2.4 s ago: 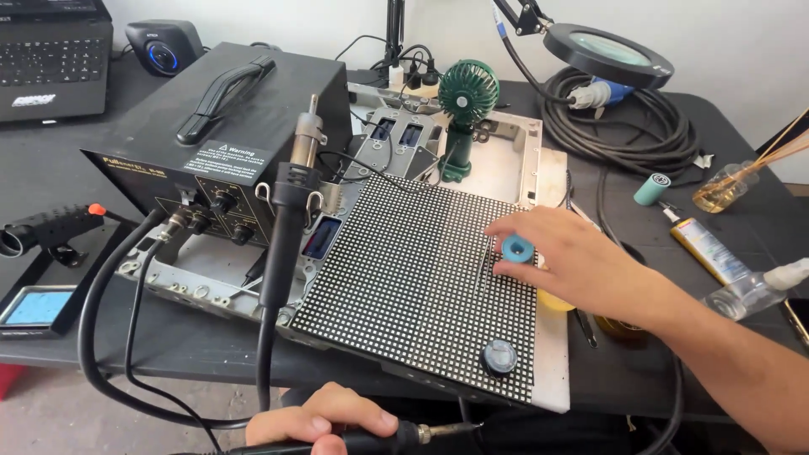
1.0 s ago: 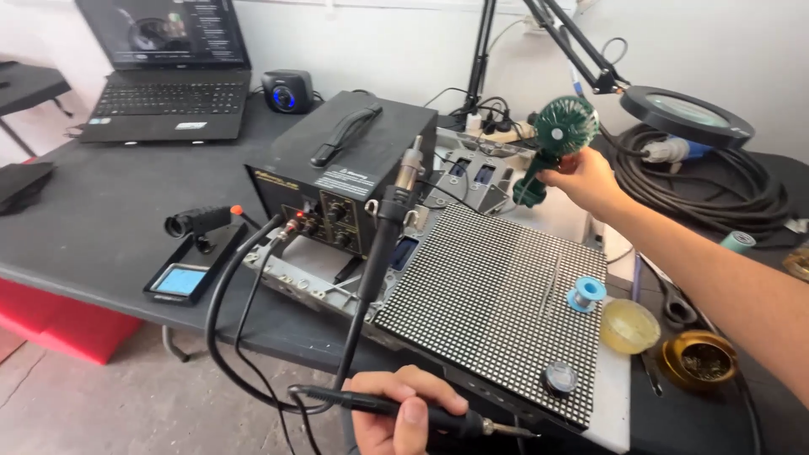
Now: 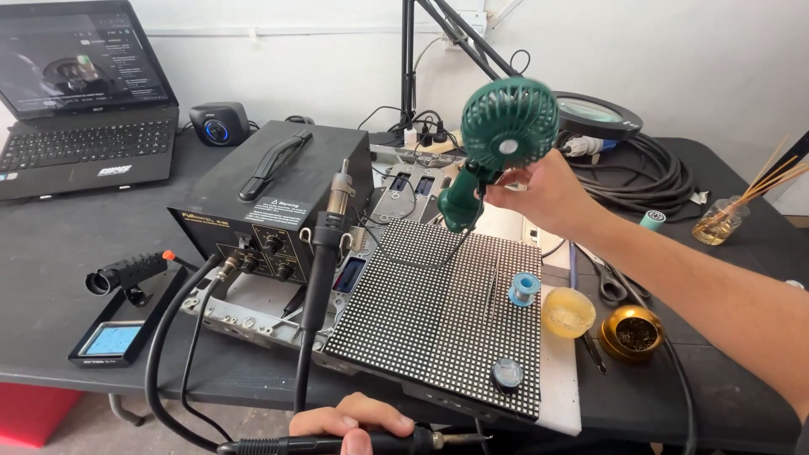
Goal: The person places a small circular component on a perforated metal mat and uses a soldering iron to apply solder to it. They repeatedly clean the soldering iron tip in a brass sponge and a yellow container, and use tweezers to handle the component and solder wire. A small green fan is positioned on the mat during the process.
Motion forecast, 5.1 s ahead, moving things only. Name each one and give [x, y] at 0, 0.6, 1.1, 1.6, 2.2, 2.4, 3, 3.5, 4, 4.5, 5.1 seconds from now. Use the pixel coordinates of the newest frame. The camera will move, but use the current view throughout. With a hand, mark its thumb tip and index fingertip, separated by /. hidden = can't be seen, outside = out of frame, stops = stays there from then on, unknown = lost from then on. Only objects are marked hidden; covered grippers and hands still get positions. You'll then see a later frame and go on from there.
small green fan: [488, 158] [482, 172] [481, 252] [478, 271] [478, 191] [470, 195] [445, 216] [431, 243] [430, 269] [426, 276] [426, 288]
black soldering iron: [367, 444] [364, 443] [377, 450] [375, 449] [363, 451] [354, 450] [347, 448] [347, 446] [353, 443] [357, 433] [378, 421]
left hand: [351, 427]/[353, 425] [354, 425]/[351, 426] [350, 448]/[340, 444] [353, 447]/[333, 444] [338, 442]/[337, 437] [335, 434]/[335, 434] [335, 432]/[339, 432] [335, 430]/[337, 434] [344, 423]/[346, 427] [349, 414]/[351, 419] [355, 409]/[355, 411]
right hand: [477, 192]/[473, 168] [464, 211]/[464, 178] [470, 241]/[472, 217] [468, 249]/[472, 234] [460, 227]/[455, 187] [456, 227]/[448, 199] [464, 213]/[439, 210] [456, 249]/[432, 225] [469, 284]/[460, 253] [469, 301]/[452, 253] [482, 324]/[463, 270]

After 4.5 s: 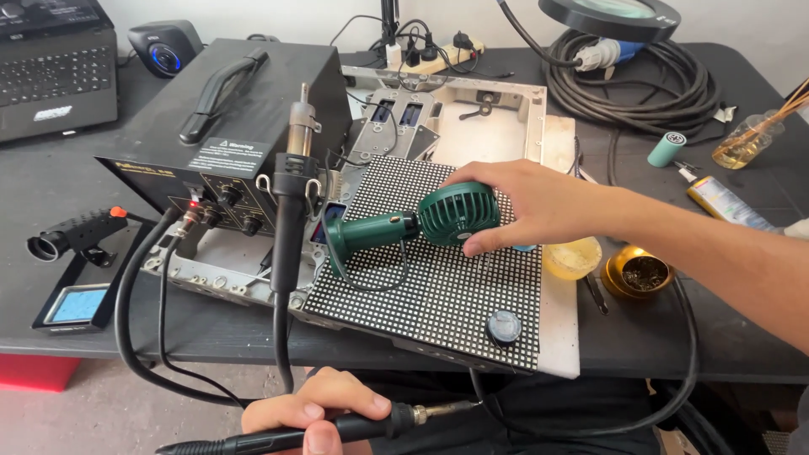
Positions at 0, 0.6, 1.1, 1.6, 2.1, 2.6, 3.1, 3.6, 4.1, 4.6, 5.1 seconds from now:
small green fan: [415, 225] [415, 239] stops
black soldering iron: [329, 432] [355, 413] [358, 413] [357, 407] [361, 405] [361, 405] [360, 407] [381, 412] [368, 403] [378, 406] [384, 394]
metal tweezers: hidden hidden hidden hidden hidden hidden [548, 186] [442, 169] [456, 186] stops
left hand: [318, 412]/[322, 414] [325, 404]/[328, 400] [329, 405]/[332, 401] [330, 398]/[333, 398] [338, 397]/[342, 394] [339, 395]/[342, 394] [337, 394]/[343, 396] [338, 404]/[339, 397] [333, 399]/[332, 394] [342, 403]/[341, 395] [351, 390]/[349, 387]
right hand: [465, 254]/[445, 196] [480, 281]/[457, 217] [509, 244]/[488, 232] [510, 238]/[494, 229] [507, 238]/[499, 227] [506, 234]/[506, 233] [526, 207]/[510, 206] [463, 169]/[452, 165] [470, 234]/[442, 194] [480, 255]/[464, 212] [492, 268]/[478, 210]

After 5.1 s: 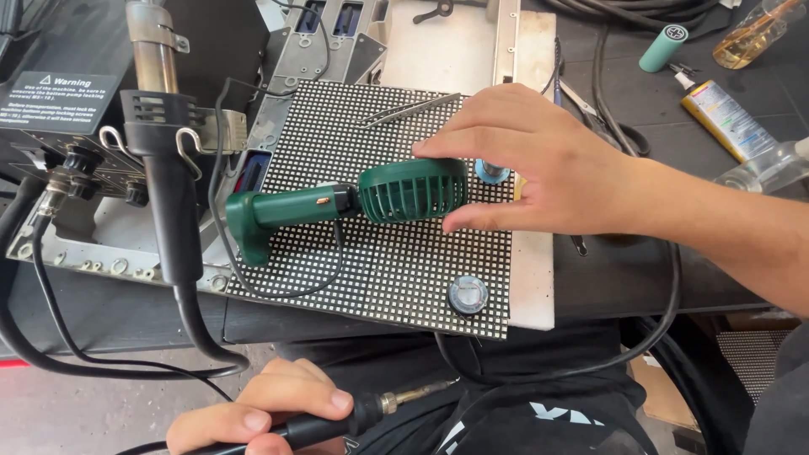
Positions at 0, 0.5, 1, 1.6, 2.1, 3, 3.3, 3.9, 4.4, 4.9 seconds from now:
black soldering iron: [303, 430] [299, 429] [321, 399] [324, 372] [335, 358] [341, 350] stops
blue solder wire spool: [492, 169] [495, 158] [596, 295] hidden hidden hidden hidden hidden hidden hidden
left hand: [248, 441]/[254, 425] [242, 440]/[248, 425] [268, 414]/[274, 400] [282, 375]/[285, 368] [298, 361]/[299, 358] [311, 351]/[310, 345] stops
right hand: [449, 229]/[425, 152] [488, 183]/[481, 138] [553, 269]/[548, 259] [522, 340]/[542, 331] [509, 325]/[540, 321] [511, 327]/[541, 324] [510, 330]/[546, 325] stops

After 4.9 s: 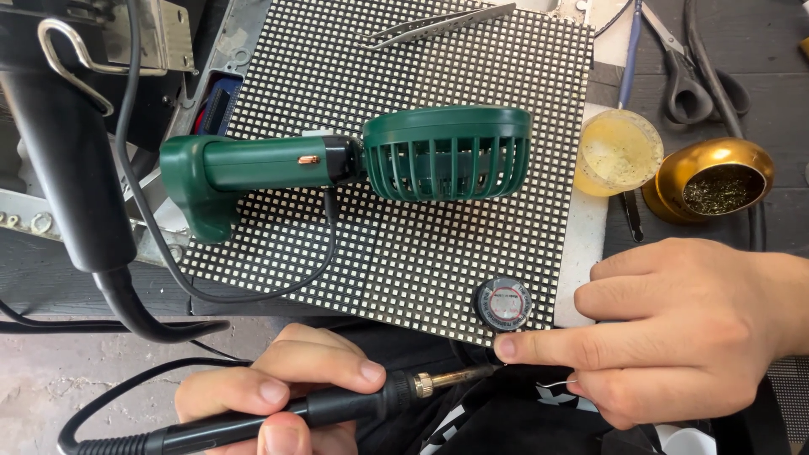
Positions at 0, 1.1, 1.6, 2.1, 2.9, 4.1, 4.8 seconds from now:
black soldering iron: [321, 408] [316, 412] [309, 434] outside outside outside outside
blue solder wire spool: hidden hidden hidden [716, 126] outside outside outside
gold pot with brass sponge: [710, 182] [710, 182] [710, 182] [710, 182] [710, 182] [707, 232] [678, 286]
left hand: [268, 419]/[274, 395] [268, 418]/[272, 396] [252, 446]/[260, 419] outside outside outside outside
right hand: [574, 380]/[626, 374] [572, 376]/[626, 377] [601, 394]/[651, 389] [727, 183]/[718, 140] outside [754, 286]/outside [732, 332]/[797, 261]

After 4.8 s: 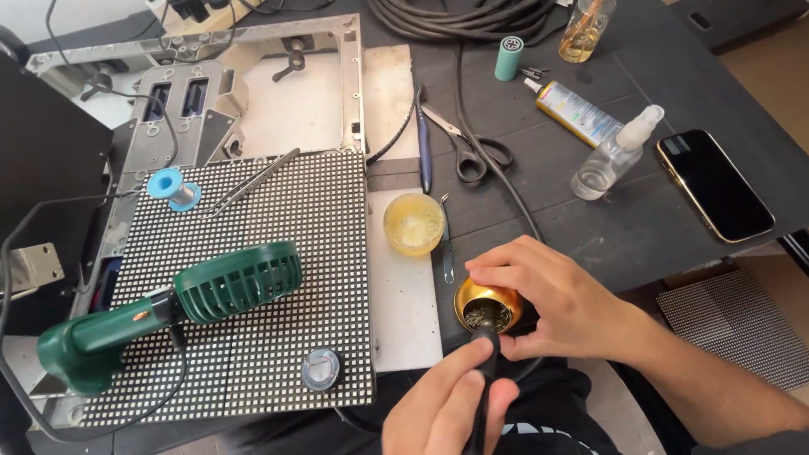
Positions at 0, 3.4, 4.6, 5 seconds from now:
black soldering iron: [483, 373] [518, 281] [513, 263] [517, 260]
metal tweezers: [258, 181] [258, 181] [258, 174] [233, 130]
gold pot with brass sponge: [488, 305] hidden [576, 216] [576, 216]
left hand: [510, 382]/[472, 378] outside [232, 191]/[225, 176] [189, 154]/[205, 139]
right hand: [487, 333]/[475, 276] [490, 271]/[499, 249] [511, 272]/[528, 253] [530, 269]/[504, 278]

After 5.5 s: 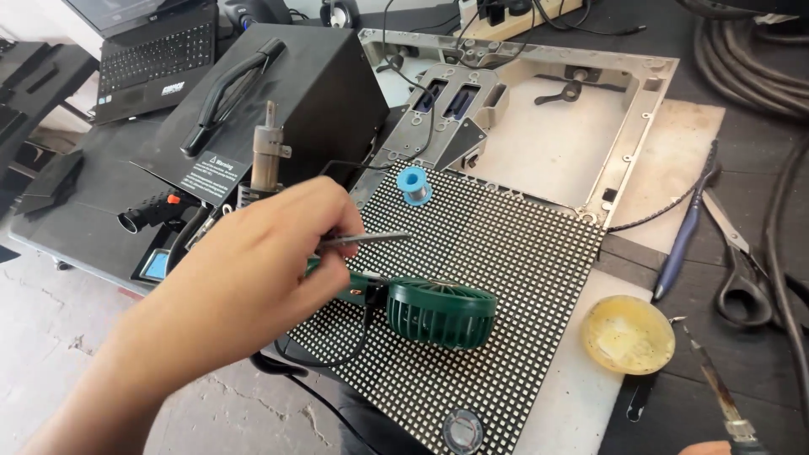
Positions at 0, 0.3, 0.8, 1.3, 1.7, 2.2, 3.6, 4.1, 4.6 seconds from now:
small green fan: [384, 298] [384, 298] [384, 298] [384, 298] [380, 303] [374, 309] [488, 211] [473, 202] [476, 235]
blue solder wire spool: [413, 185] [407, 185] [488, 218] [539, 323] [578, 403] stops
metal tweezers: [348, 239] [399, 165] [513, 195] [511, 281] [509, 380] [320, 325] [435, 215] [420, 208] [402, 441]
left hand: [333, 265]/[340, 256] [400, 196]/[378, 170] [487, 239]/[465, 220] [609, 454]/outside [516, 382]/[457, 365] [314, 330]/[351, 283] [455, 225]/[463, 198] [433, 229]/[437, 179] [443, 389]/[449, 375]

